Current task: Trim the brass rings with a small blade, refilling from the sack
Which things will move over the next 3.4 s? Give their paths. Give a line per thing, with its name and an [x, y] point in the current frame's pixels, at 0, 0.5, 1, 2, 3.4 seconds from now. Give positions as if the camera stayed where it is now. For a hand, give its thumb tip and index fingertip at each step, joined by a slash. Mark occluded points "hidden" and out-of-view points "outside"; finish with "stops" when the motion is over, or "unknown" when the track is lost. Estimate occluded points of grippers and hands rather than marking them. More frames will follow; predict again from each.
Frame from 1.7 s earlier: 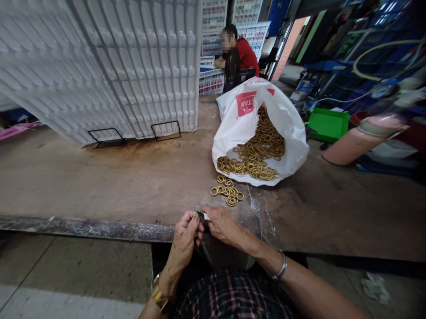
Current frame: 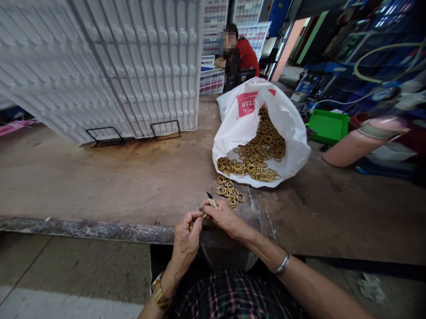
left hand: [204, 217]/[204, 217] [200, 214]/[200, 219] [200, 214]/[201, 219] [197, 217]/[199, 222] [194, 216]/[193, 221]

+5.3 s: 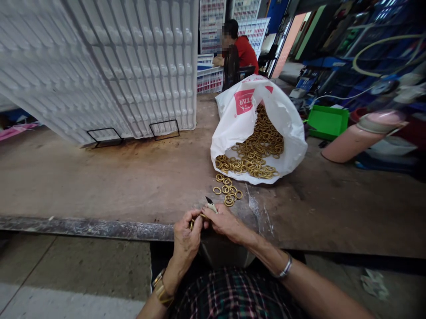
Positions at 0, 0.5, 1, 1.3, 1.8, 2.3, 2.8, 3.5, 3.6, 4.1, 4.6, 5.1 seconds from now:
small blade with pale handle: hidden [214, 205] [212, 204] [211, 204] [212, 203] [204, 217] [203, 216] [216, 188] [216, 187] [210, 196] [207, 209] [209, 204]
bunch of brass rings: [192, 225] [195, 223] hidden hidden hidden hidden hidden [188, 237] [187, 237] [187, 232] [193, 232] [187, 223]
brass ring: [217, 191] [217, 191] [217, 191] [217, 191] [217, 191] [217, 191] [217, 191] hidden hidden hidden [198, 212] [199, 214]
left hand: [204, 217]/[204, 214] [208, 215]/[209, 218] [204, 213]/[203, 221] [203, 214]/[202, 221] [201, 214]/[201, 221] [199, 213]/[198, 219] [198, 213]/[197, 220] [193, 219]/[192, 223] [192, 220]/[191, 220] [189, 216]/[189, 218] [197, 212]/[197, 216] [199, 214]/[200, 218]

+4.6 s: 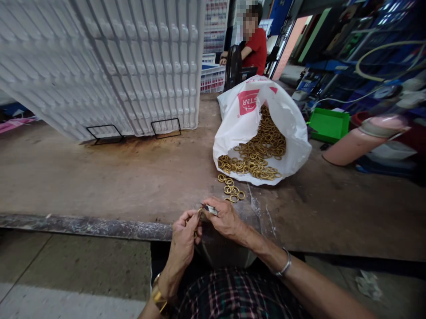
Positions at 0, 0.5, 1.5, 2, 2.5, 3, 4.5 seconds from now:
small blade with pale handle: [210, 209] [212, 205] [210, 212] [206, 218] [208, 210] [230, 203] [217, 185]
bunch of brass rings: [196, 233] [190, 223] hidden hidden [198, 247] [197, 236] [197, 235]
left hand: [200, 213]/[200, 216] [202, 214]/[203, 218] [202, 215]/[203, 222] [200, 215]/[201, 223] [203, 221]/[203, 229] [203, 217]/[202, 219] [204, 216]/[202, 220]
right hand: [205, 210]/[202, 210] [205, 207]/[211, 216] [202, 212]/[200, 216] [211, 221]/[206, 221] [216, 216]/[212, 213] [231, 205]/[229, 198] [219, 188]/[214, 185]

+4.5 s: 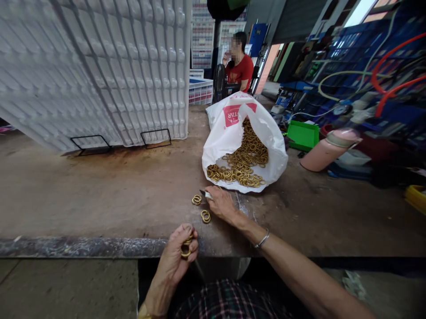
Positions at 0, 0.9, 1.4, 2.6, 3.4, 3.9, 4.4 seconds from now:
small blade with pale handle: [206, 194] [197, 206] [200, 211] [196, 210] [191, 221] [192, 208] hidden
bunch of brass rings: [186, 248] [174, 227] [176, 226] [184, 242] [177, 232] [178, 249] [177, 243]
brass ring: [196, 200] [191, 211] [189, 214] [186, 218] [186, 218] [182, 221] [180, 224]
left hand: [193, 227]/[191, 232] [185, 216]/[183, 215] [186, 217]/[187, 223] [187, 219]/[188, 225] [185, 220]/[186, 226] [181, 224]/[182, 231] [177, 220]/[179, 228]
right hand: [208, 198]/[204, 194] [196, 207]/[194, 209] [194, 212]/[198, 220] [189, 212]/[191, 221] [197, 223]/[192, 223] [193, 211]/[190, 214] unknown

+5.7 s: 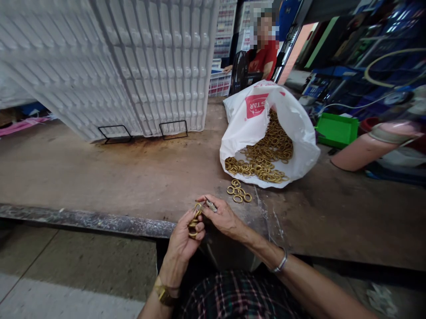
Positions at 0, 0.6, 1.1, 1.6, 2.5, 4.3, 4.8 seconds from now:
small blade with pale handle: [210, 205] [212, 202] [206, 214] [205, 215] [213, 208] [230, 211] [246, 199]
left hand: [198, 210]/[198, 212] [202, 213]/[201, 217] [201, 213]/[200, 217] [202, 214]/[199, 220] [204, 217]/[202, 221] [225, 253]/[227, 251] unknown
right hand: [201, 208]/[197, 204] [203, 206]/[203, 212] [209, 215]/[204, 217] [210, 214]/[206, 214] [201, 208]/[204, 219] [238, 214]/[229, 201] [249, 203]/[246, 193]

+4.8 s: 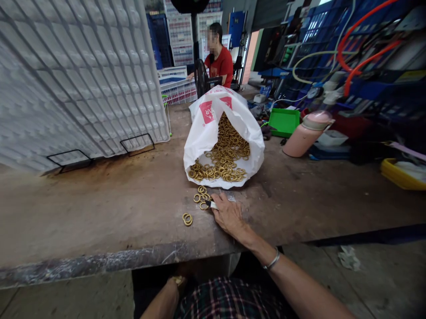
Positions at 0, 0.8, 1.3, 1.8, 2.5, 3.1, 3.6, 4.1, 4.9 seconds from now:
small blade with pale handle: [212, 205] [212, 209] [206, 214] [201, 220] [198, 232] [192, 235] [191, 236] [193, 215] [198, 212]
brass ring: [209, 208] [204, 217] [199, 233] [190, 233] [188, 232] [184, 234] [182, 235] [169, 243] [176, 231]
right hand: [214, 208]/[211, 198] [206, 210]/[203, 209] [196, 225]/[198, 225] [190, 225]/[194, 234] [197, 233]/[193, 237] [198, 237]/[193, 236] [198, 239]/[192, 233] [192, 218]/[192, 214] [192, 217]/[192, 220]

